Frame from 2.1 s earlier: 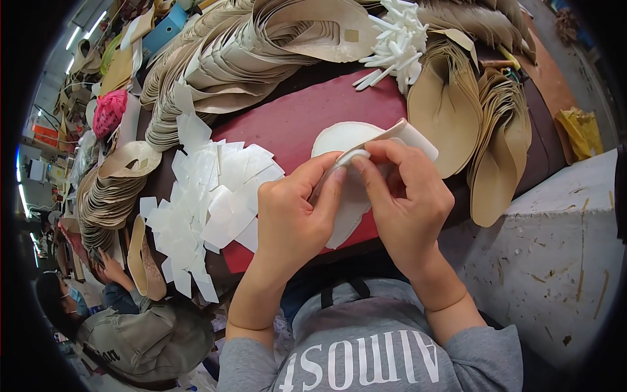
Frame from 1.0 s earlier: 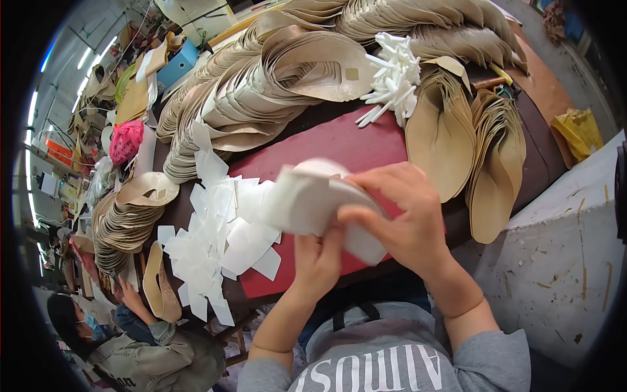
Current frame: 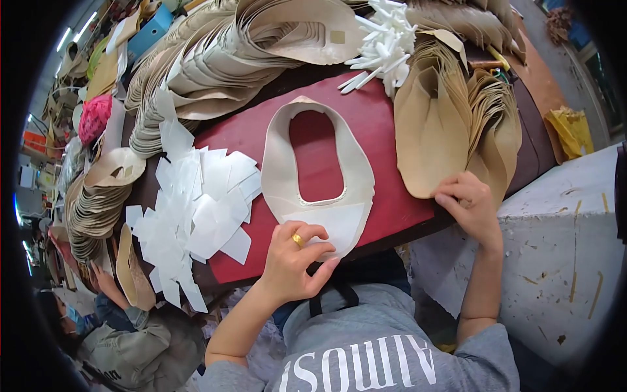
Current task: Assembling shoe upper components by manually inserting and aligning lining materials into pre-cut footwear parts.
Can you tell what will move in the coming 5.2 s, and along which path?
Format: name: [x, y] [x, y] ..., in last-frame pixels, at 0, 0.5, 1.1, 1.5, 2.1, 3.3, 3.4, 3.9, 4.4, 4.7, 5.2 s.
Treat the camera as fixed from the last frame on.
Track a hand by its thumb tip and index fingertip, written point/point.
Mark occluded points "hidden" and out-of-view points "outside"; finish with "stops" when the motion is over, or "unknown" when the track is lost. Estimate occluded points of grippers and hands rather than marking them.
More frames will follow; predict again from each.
cream shoe upper: [318, 181] [326, 206] [314, 184] [310, 170] [323, 194] [290, 190] [291, 190] [261, 173] [291, 207] [291, 205] [308, 215]
tan shoe lining: [431, 137] [429, 159] [423, 161] [423, 159] [430, 153] [296, 210] [296, 210] [295, 215] [294, 224] [303, 214] [311, 219]
left hand: [331, 254]/[336, 245] [316, 195]/[317, 188] [306, 239]/[310, 225] [272, 195]/[280, 182] [331, 247]/[333, 241] [266, 220]/[257, 204] [265, 220]/[257, 206] [268, 225]/[257, 215] [322, 268]/[322, 247] [334, 269]/[330, 244] [350, 252]/[345, 227]
right hand: [442, 200]/[440, 193] [467, 156]/[472, 148] [453, 155]/[456, 154] [449, 147]/[454, 147] [465, 141]/[469, 141] [331, 215]/[332, 195] [331, 217]/[331, 199] [328, 219]/[329, 205] [343, 204]/[340, 192] [353, 188]/[349, 180] [358, 185]/[350, 175]

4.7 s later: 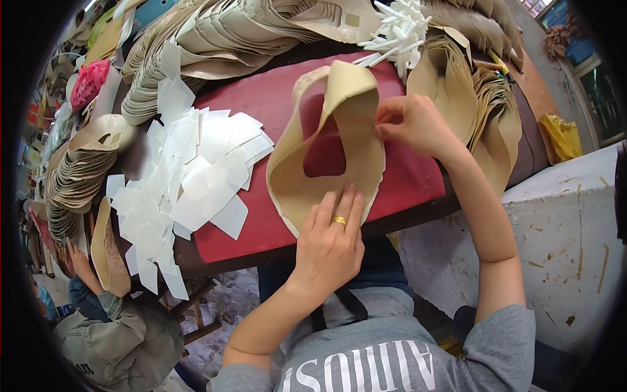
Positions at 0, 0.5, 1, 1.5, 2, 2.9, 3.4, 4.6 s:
cream shoe upper: [313, 147] [334, 160] [331, 183] [339, 187] [343, 191] [328, 145] [330, 141] [422, 109]
tan shoe lining: [328, 157] [337, 165] [327, 192] [329, 197] [334, 204] [341, 135] [338, 136] [445, 116]
left hand: [362, 228]/[362, 192] [380, 209]/[378, 175] [375, 222]/[371, 190] [381, 204]/[381, 174] [382, 226]/[382, 201] [378, 181]/[370, 161] [373, 179]/[362, 160] [404, 160]/[402, 157]
right hand: [386, 133]/[381, 125] [392, 129]/[384, 118] [399, 131]/[394, 123] [397, 132]/[398, 127] [398, 143]/[401, 138] [378, 151]/[385, 142] [395, 140]/[397, 135] [442, 140]/[448, 138]

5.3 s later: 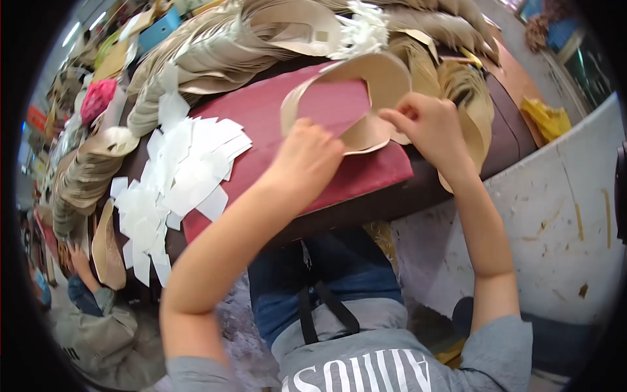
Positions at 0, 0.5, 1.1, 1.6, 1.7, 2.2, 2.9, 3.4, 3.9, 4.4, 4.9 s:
cream shoe upper: [343, 98] [236, 177] [215, 183] [218, 178] [221, 177] [216, 172] [235, 154] [231, 166] [281, 143] [258, 121] [250, 135]
tan shoe lining: [377, 98] [270, 168] [249, 171] [249, 167] [253, 166] [248, 167] [270, 147] [267, 157] [298, 125] [259, 111] [249, 121]
left hand: [319, 144]/[317, 145] [222, 228]/[220, 204] [228, 219]/[217, 196] [224, 217]/[222, 196] [225, 217]/[225, 195] [249, 219]/[249, 193] [244, 215]/[249, 191] [212, 223]/[215, 204] [228, 228]/[235, 218] [236, 213]/[242, 204] [227, 222]/[233, 203]
right hand: [388, 123]/[400, 121] [292, 192]/[269, 179] [259, 182]/[244, 176] [264, 187]/[250, 180] [267, 186]/[252, 179] [267, 191]/[250, 183] [279, 206]/[271, 170] [258, 230]/[241, 201] [268, 214]/[253, 204] [280, 192]/[272, 190] [286, 191]/[276, 185]

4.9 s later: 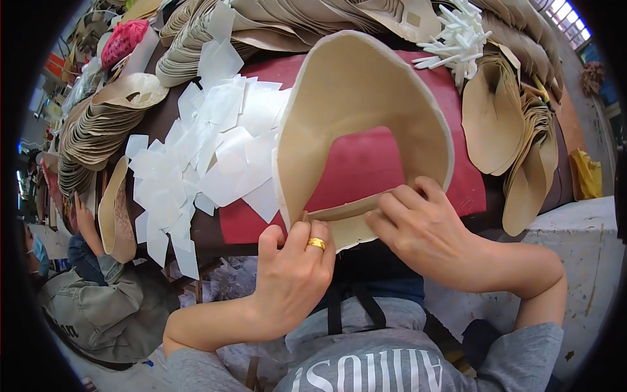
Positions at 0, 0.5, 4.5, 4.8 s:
cream shoe upper: [361, 137] [433, 197] outside outside
tan shoe lining: [362, 118] [487, 162] outside outside
left hand: [307, 246]/[321, 226] [364, 231]/[384, 216] [229, 13]/[284, 18] [254, 15]/[274, 21]
right hand: [399, 226]/[387, 216] [422, 221]/[418, 211] [316, 31]/[339, 55] [308, 26]/[311, 54]

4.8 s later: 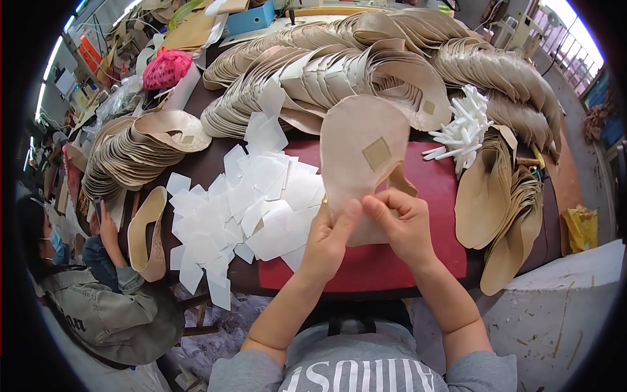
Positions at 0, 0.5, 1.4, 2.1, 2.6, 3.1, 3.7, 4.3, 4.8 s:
cream shoe upper: [364, 162] [370, 213] [393, 215] [356, 217] [371, 204] [381, 184] [157, 247] [143, 215] [149, 216]
tan shoe lining: [400, 181] [366, 284] [377, 270] [386, 228] [392, 207] [388, 173] [152, 233] [146, 202] [151, 205]
cream shoe upper: [409, 86] [409, 86] [409, 86] [409, 86] [409, 86] [409, 86] [409, 86] [409, 86] [403, 75]
left hand: [349, 203]/[349, 185] [351, 227]/[350, 226] [353, 230]/[352, 234] [386, 264]/[389, 247] [344, 235]/[353, 228] [307, 269]/[314, 267] [146, 296]/[143, 287] [135, 253]/[132, 226] [367, 107]/[381, 84]
right hand: [368, 204]/[366, 213] [413, 199]/[404, 195] [452, 208]/[446, 201] [409, 231]/[424, 210] [414, 242]/[416, 227] [403, 271]/[384, 272] [364, 264]/[357, 261] [376, 185]/[371, 165] [418, 77]/[413, 70]

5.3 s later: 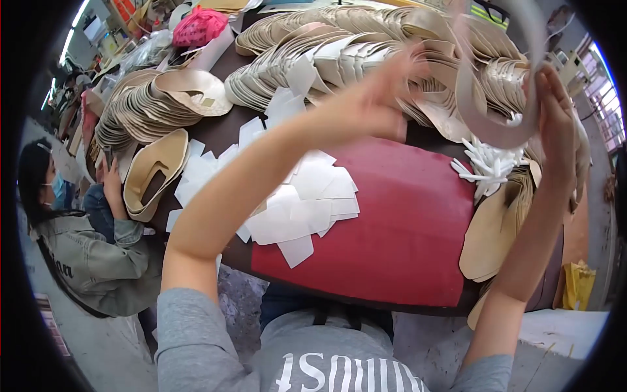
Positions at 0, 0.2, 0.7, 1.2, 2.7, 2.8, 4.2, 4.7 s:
cream shoe upper: [498, 73] [405, 220] [418, 218] [418, 218] [459, 154] [459, 154] [416, 155] [422, 156]
white reinforcement sheet: hidden hidden [268, 227] [273, 212] [536, 264] [537, 243] [514, 216] [485, 245]
left hand: [407, 129]/[419, 59] [321, 327]/[347, 317] [233, 236]/[223, 200] [265, 239]/[267, 219] [485, 218]/[492, 176] [486, 216]/[492, 167] [473, 235]/[470, 223] [479, 252]/[469, 238]
right hand: [544, 78]/[533, 63] [426, 174]/[408, 176] [252, 245]/[265, 235] [284, 211]/[282, 222] [561, 227]/[558, 195] [560, 219]/[562, 182] [546, 214]/[588, 136] [519, 209]/[520, 184]

